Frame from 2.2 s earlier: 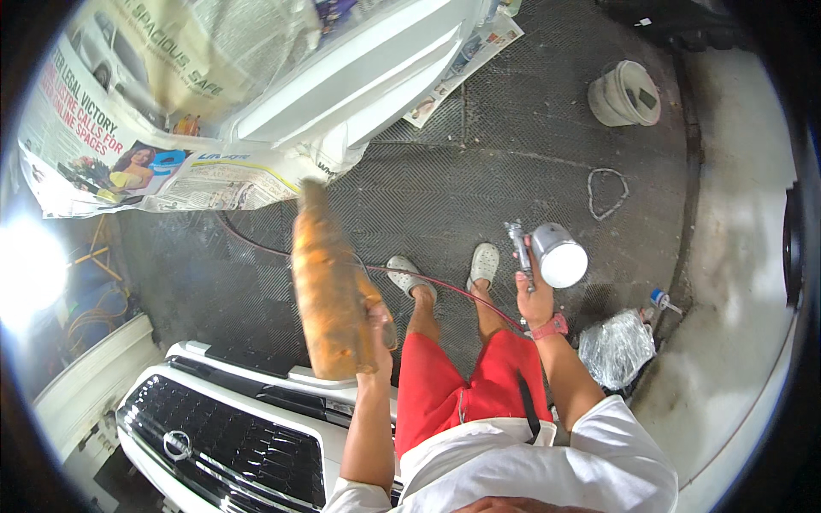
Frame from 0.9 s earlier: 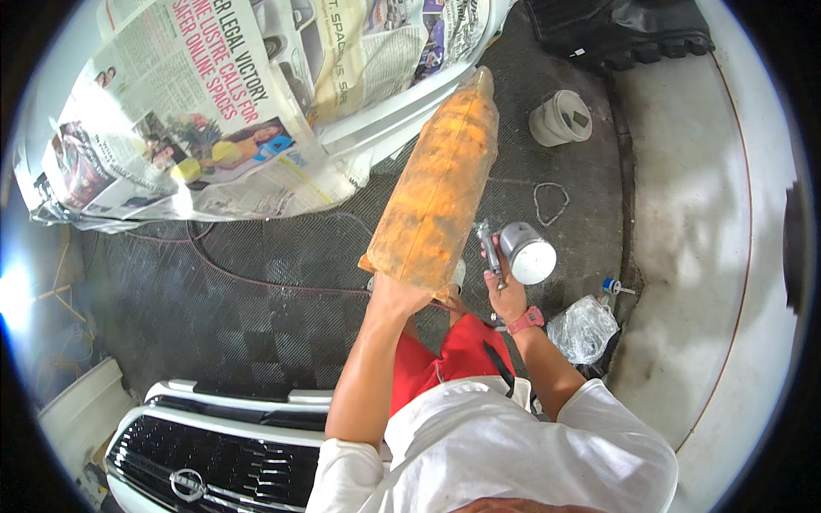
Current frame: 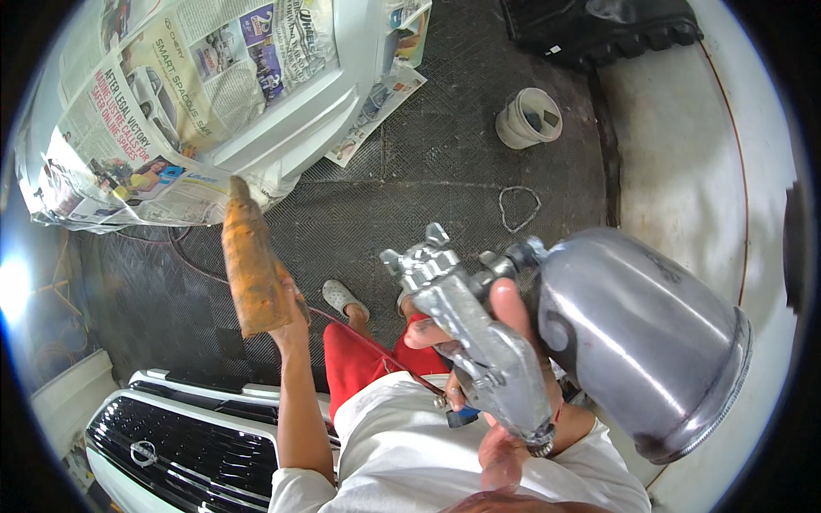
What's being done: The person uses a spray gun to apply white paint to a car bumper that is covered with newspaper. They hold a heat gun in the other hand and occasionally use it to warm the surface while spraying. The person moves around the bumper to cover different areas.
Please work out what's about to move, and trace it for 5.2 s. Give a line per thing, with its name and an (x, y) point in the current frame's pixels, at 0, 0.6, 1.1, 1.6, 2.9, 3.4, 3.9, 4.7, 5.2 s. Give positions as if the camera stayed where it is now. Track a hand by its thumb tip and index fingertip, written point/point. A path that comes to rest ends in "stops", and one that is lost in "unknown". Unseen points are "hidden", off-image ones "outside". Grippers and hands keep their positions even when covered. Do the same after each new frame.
orange heat gun: (254, 263) (270, 273) (376, 195) (413, 162) (410, 137) (412, 185) (407, 202) (282, 264) (303, 268)
silver paint spray gun: (564, 340) (654, 321) (623, 252) (615, 270) (595, 264) (596, 269) (590, 265) (583, 223) (450, 174)
left hand: (287, 280)/(286, 279) (307, 281)/(303, 279) (392, 227)/(371, 208) (429, 200)/(407, 175) (421, 173)/(389, 133) (408, 214)/(389, 191) (403, 229)/(386, 205) (316, 272)/(301, 273) (330, 266)/(326, 266)
right hand: (488, 487)/(476, 267) (632, 408)/(591, 238) (605, 259)/(601, 225) (598, 264)/(586, 245) (570, 260)/(565, 241) (570, 264)/(578, 241) (563, 262)/(570, 238) (571, 234)/(545, 214) (437, 197)/(433, 157)

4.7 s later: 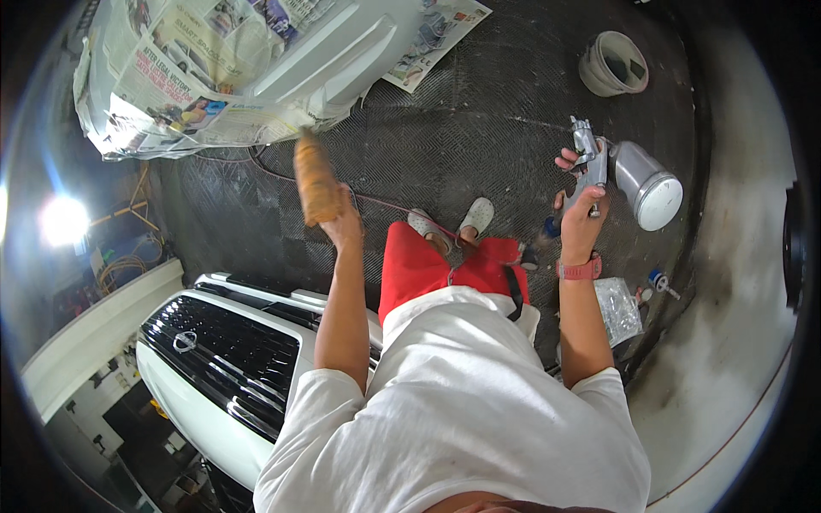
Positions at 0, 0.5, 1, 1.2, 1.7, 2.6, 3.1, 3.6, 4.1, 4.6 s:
orange heat gun: (316, 180) (349, 186) (399, 149) (346, 179) (401, 147) (433, 93) (399, 100) (356, 139) (367, 123) (386, 127)
silver paint spray gun: (621, 177) (491, 104) (475, 101) (473, 98) (464, 95) (483, 92) (477, 91) (473, 90) (468, 89) (465, 91)
left hand: (344, 189)/(335, 189) (374, 186)/(372, 186) (414, 166)/(402, 158) (370, 171)/(366, 168) (410, 163)/(403, 156) (440, 111)/(432, 100) (424, 114)/(411, 109) (387, 135)/(370, 128) (396, 129)/(377, 115) (411, 144)/(396, 130)
right hand: (599, 185)/(580, 157) (474, 126)/(476, 86) (460, 112)/(463, 93) (458, 109)/(462, 92) (452, 107)/(455, 91) (467, 102)/(473, 87) (461, 103)/(466, 94) (457, 103)/(463, 93) (454, 103)/(460, 95) (451, 106)/(456, 96)

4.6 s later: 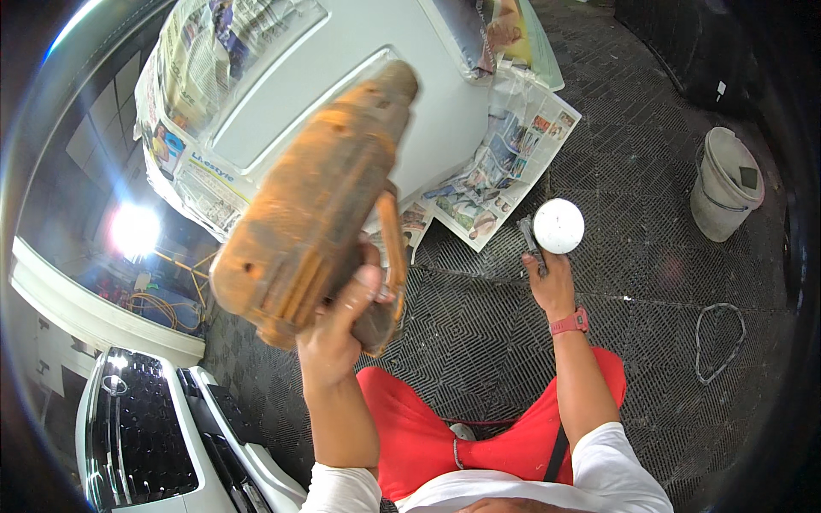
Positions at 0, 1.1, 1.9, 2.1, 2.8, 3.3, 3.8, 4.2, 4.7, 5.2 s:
orange heat gun: (318, 212) (228, 342) (185, 361) (192, 354) (192, 334) (197, 325) (203, 325) (203, 324) (200, 321) (204, 327)
silver paint spray gun: (548, 231) outside outside outside (233, 27) (222, 32) (211, 23) (204, 2) (203, 0) (233, 9)
left hand: (370, 269)/(354, 236) (196, 376)/(225, 348) (178, 414)/(183, 388) (183, 399)/(188, 378) (176, 362)/(183, 351) (179, 351)/(185, 337) (183, 353)/(189, 338) (183, 352)/(189, 339) (180, 351)/(186, 337) (184, 359)/(190, 343)
right hand: (524, 255)/(534, 242) outside/(372, 9) outside outside/(276, 6) (217, 45)/(279, 22) (213, 51)/(266, 30) (205, 46)/(258, 25) (198, 26)/(254, 5) (192, 16)/(251, 20) (211, 34)/(274, 33)

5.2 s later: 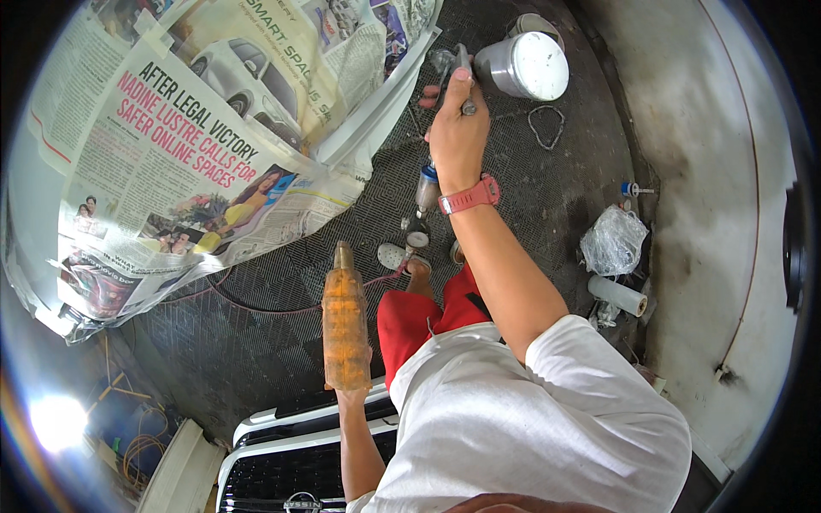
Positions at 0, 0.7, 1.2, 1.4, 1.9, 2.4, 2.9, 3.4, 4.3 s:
orange heat gun: (345, 321) (379, 318) (425, 315) (435, 311) (477, 209) (512, 151) (469, 223) (500, 191) (438, 326)
silver paint spray gun: (495, 72) (531, 49) (485, 76) (508, 45) (585, 125) (568, 103) (563, 26) (554, 13) (450, 154)
left hand: (367, 353)/(353, 341) (398, 340)/(388, 334) (461, 329)/(447, 328) (472, 323)/(450, 322) (502, 267)/(480, 242) (530, 213)/(512, 181) (497, 283)/(472, 260) (520, 252)/(503, 225) (478, 340)/(464, 338)
right hand: (457, 71)/(456, 66) (511, 45)/(484, 61) (489, 99)/(457, 116) (508, 63)/(480, 79) (571, 135)/(564, 114) (568, 122)/(546, 112) (562, 37)/(532, 49) (554, 23)/(520, 32) (465, 198)/(437, 185)

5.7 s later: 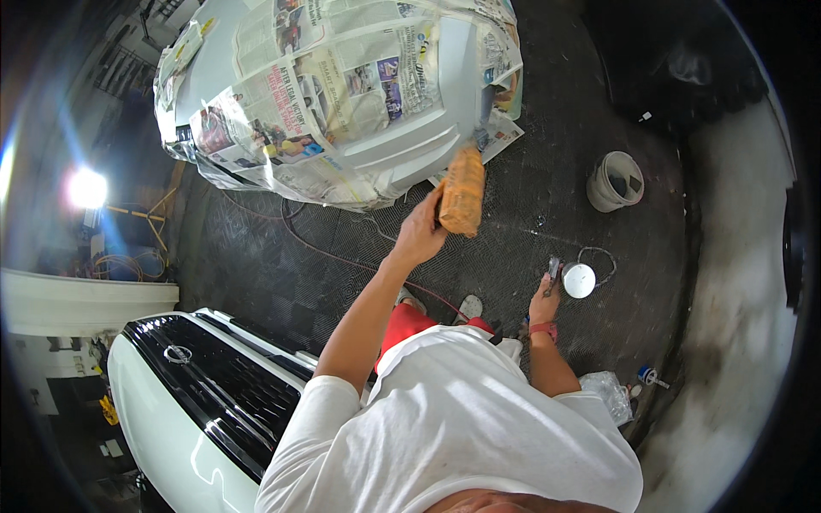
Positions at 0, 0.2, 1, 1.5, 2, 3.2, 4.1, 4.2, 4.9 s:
orange heat gun: (463, 190) (459, 221) (367, 260) (440, 231) (498, 231) (472, 210) (479, 211) (477, 209) (396, 243)
silver paint spray gun: (568, 278) (562, 273) (546, 265) (559, 252) (563, 242) (560, 239) (558, 239) (558, 239) (567, 231)
left hand: (451, 223)/(442, 190) (444, 244)/(439, 218) (373, 293)/(366, 278) (480, 265)/(466, 246) (510, 258)/(492, 236) (474, 229)/(467, 217) (489, 235)/(484, 233) (489, 231)/(482, 231) (422, 250)/(415, 249)
right hand: (548, 275)/(558, 266) (538, 272)/(552, 259) (523, 265)/(540, 254) (538, 253)/(545, 250) (548, 243)/(550, 239) (543, 241)/(547, 237) (542, 242)/(544, 236) (542, 243)/(545, 237) (547, 231)/(551, 227)

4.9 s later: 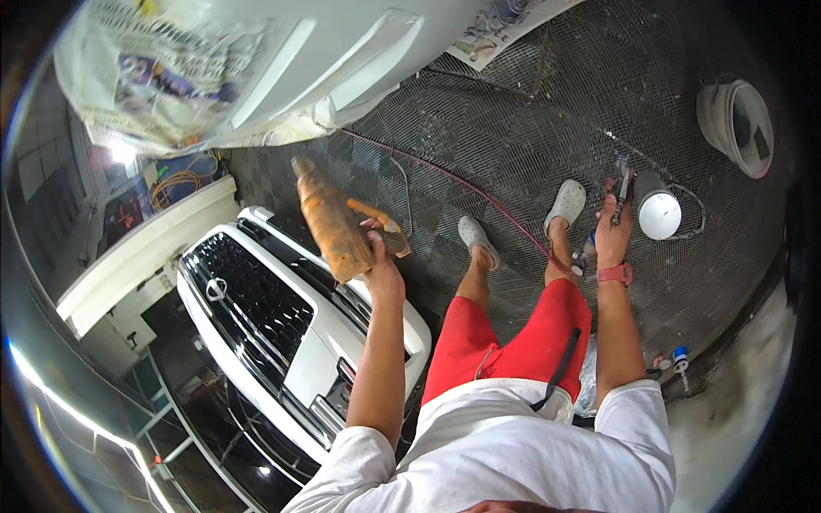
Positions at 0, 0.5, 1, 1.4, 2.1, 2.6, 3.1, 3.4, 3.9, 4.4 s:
orange heat gun: (335, 224) (300, 220) (334, 252) (258, 253) (177, 229) (157, 192) (152, 152) (163, 140) (168, 116) (183, 131)
silver paint spray gun: (644, 204) (652, 193) (645, 227) (489, 243) (312, 190) (240, 161) (214, 166) (208, 152) (191, 158) (193, 158)
left hand: (373, 231)/(369, 222) (331, 249)/(331, 235) (340, 274)/(309, 241) (275, 272)/(264, 256) (184, 233)/(188, 228) (161, 194)/(165, 191) (156, 160)/(160, 154) (164, 151)/(167, 143) (170, 128)/(172, 122) (178, 142)/(184, 132)
right hand: (610, 194)/(623, 179) (610, 185)/(633, 158) (575, 205)/(603, 168) (430, 236)/(473, 185) (309, 209)/(319, 185) (241, 179)/(251, 161) (214, 179)/(222, 167) (210, 165)/(212, 150) (193, 161)/(197, 151) (194, 162)/(197, 150)

